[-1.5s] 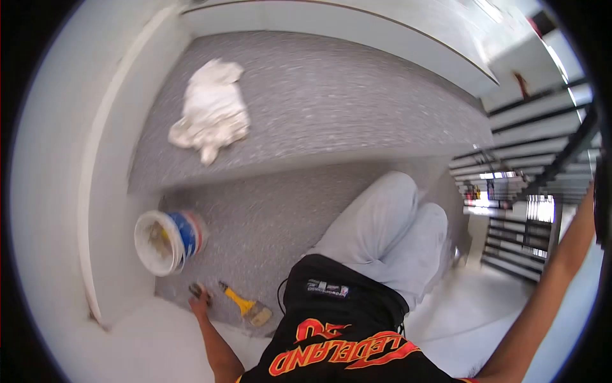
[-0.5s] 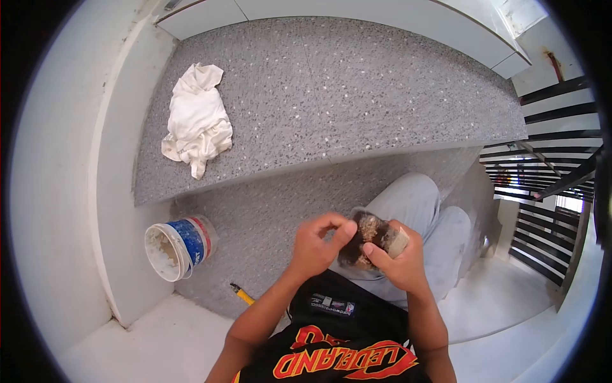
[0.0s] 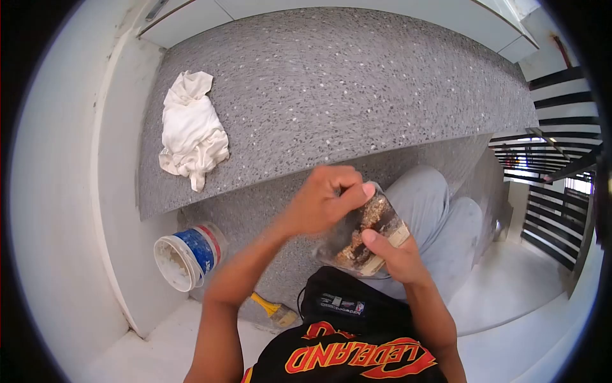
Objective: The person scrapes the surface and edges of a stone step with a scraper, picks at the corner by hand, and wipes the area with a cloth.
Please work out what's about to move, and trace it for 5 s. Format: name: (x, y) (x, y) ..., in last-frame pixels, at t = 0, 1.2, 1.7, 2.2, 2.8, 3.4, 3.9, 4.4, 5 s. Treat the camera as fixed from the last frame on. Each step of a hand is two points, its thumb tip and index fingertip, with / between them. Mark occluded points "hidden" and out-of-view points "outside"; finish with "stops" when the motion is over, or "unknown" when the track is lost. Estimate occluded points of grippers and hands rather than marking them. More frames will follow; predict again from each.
wide metal scraper with wooden grip: (363, 233) (377, 125) (375, 124) (373, 123) (412, 147) (365, 79) (360, 91) (360, 91) (380, 98)
left hand: (368, 180)/(355, 193) (331, 59)/(328, 40) (334, 56)/(330, 36) (336, 61)/(332, 39) (356, 79)/(359, 53) (309, 29)/(308, 24) stops
right hand: (373, 223)/(362, 218) (375, 143)/(368, 121) (374, 144)/(366, 122) (379, 146)/(361, 121) (423, 169)/(406, 136) (376, 83)/(360, 67) (369, 99)/(353, 74) (364, 100)/(359, 79) (383, 106)/(384, 84)

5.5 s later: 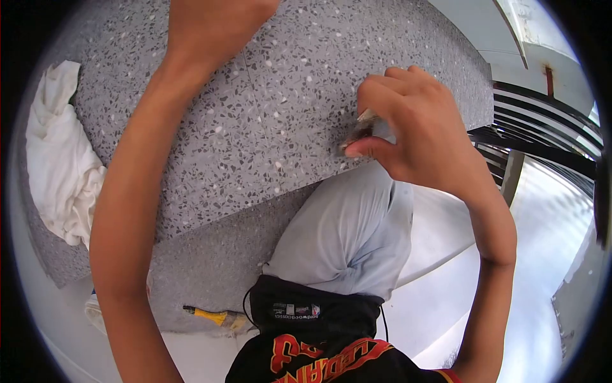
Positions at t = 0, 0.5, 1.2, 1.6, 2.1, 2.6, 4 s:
wide metal scraper with wooden grip: (366, 127) (391, 173) (372, 171) (374, 172) (352, 168) (342, 166) (349, 64)
right hand: (364, 139)/(378, 109) (398, 190)/(412, 183) (370, 204)/(360, 179) (367, 206)/(359, 178) (344, 206)/(334, 179) (338, 206)/(325, 175) (376, 30)/(368, 30)

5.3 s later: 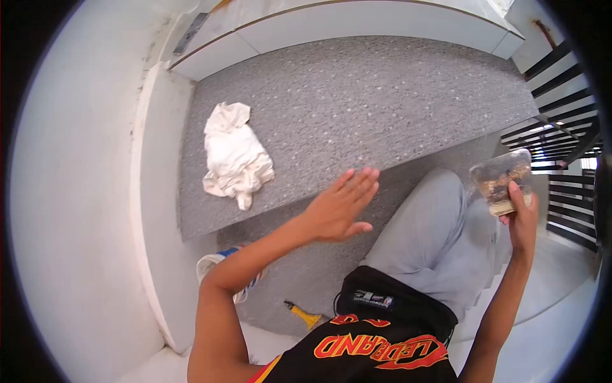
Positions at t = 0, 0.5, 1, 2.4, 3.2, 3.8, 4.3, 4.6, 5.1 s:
wide metal scraper with wooden grip: (503, 182) (396, 163) (309, 173) (421, 260) (416, 87) (469, 122) (471, 118) (478, 125) (500, 196)
left hand: (366, 204)/(363, 158) (277, 142)/(247, 120) (268, 140)/(252, 123) (386, 146)/(445, 156) (424, 82)/(409, 78) (476, 128)/(460, 105) (479, 125)/(463, 108) (485, 134)/(471, 115) (460, 136)/(452, 117)
right hand: (511, 183)/(502, 182) (404, 163)/(403, 147) (321, 180)/(311, 168) (431, 269)/(429, 259) (485, 198)/(486, 184) (479, 193)/(480, 183) (476, 196)/(476, 185) (475, 198)/(476, 185) (505, 197)/(494, 175)

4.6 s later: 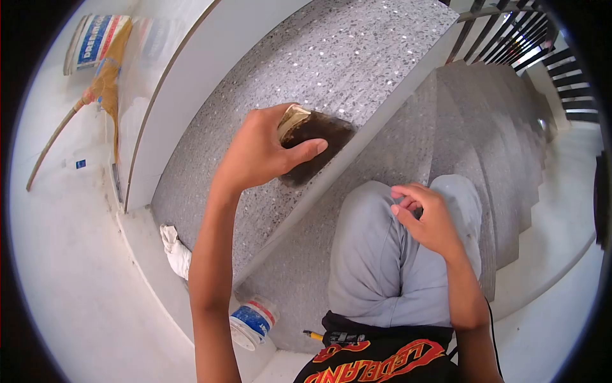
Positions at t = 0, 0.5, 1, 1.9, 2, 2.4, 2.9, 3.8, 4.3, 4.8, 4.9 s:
wide metal scraper with wooden grip: (314, 142) (417, 211) (437, 200) (465, 174) (463, 173) (366, 146) (345, 75) (430, 143) (379, 108) (378, 108) (379, 103)
left hand: (328, 150)/(301, 132) (308, 167)/(281, 156) (325, 155)/(281, 143) (441, 163)/(429, 126) (431, 243)/(437, 210) (369, 156)/(355, 145) (361, 61)/(328, 50) (414, 208)/(428, 142) (385, 148)/(374, 79) (388, 151)/(371, 81) (389, 146)/(372, 76)
right hand: (395, 213)/(396, 188) (416, 221)/(410, 169) (438, 208)/(438, 162) (467, 177)/(465, 159) (465, 180)/(464, 163) (386, 242)/(398, 183) (409, 193)/(414, 164) (430, 169)/(409, 123) (382, 82)/(375, 97) (385, 78)/(374, 91) (385, 72)/(373, 85)

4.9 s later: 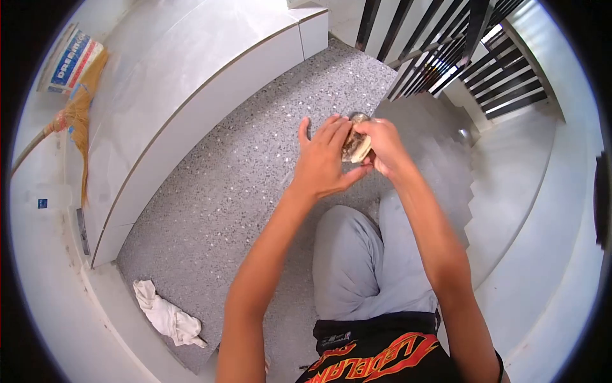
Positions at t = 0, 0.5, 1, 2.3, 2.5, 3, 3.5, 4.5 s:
wide metal scraper with wooden grip: (356, 140) (352, 143) (381, 143) (399, 156) (373, 150) (332, 119) (358, 120) (379, 143)
left hand: (365, 166)/(352, 122) (362, 165)/(351, 121) (379, 167)/(377, 121) (418, 186)/(389, 142) (377, 145)/(364, 151) (347, 107)/(323, 109) (370, 108)/(351, 107) (363, 163)/(381, 124)
right hand: (358, 119)/(351, 128) (356, 125)/(349, 130) (383, 127)/(375, 128) (389, 169)/(387, 161) (378, 193)/(375, 172) (373, 170)/(373, 164) (368, 174)/(366, 167) (387, 127)/(378, 126)

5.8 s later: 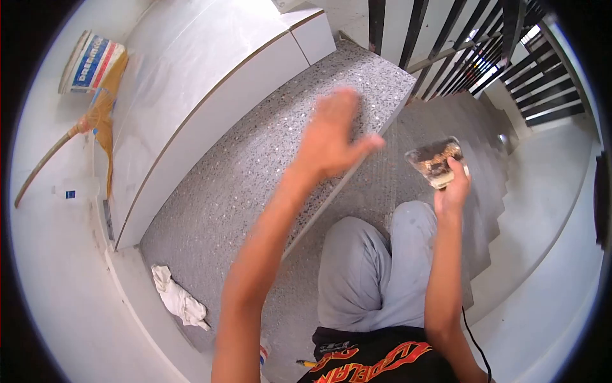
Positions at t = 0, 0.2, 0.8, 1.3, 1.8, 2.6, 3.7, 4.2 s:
wide metal scraper with wooden grip: (436, 161) (418, 161) (334, 128) (330, 121) (430, 219) (407, 222) stops
left hand: (380, 140)/(349, 90) (367, 175)/(365, 136) (348, 151)/(328, 105) (346, 150)/(326, 104) (415, 132)/(386, 100) (394, 105)/(341, 65) unknown
right hand: (450, 156)/(448, 146) (429, 154)/(425, 142) (336, 106)/(327, 117) (331, 99)/(325, 108) (441, 214)/(437, 207) (416, 220)/(422, 206) (420, 224)/(424, 209) (417, 219)/(420, 211)

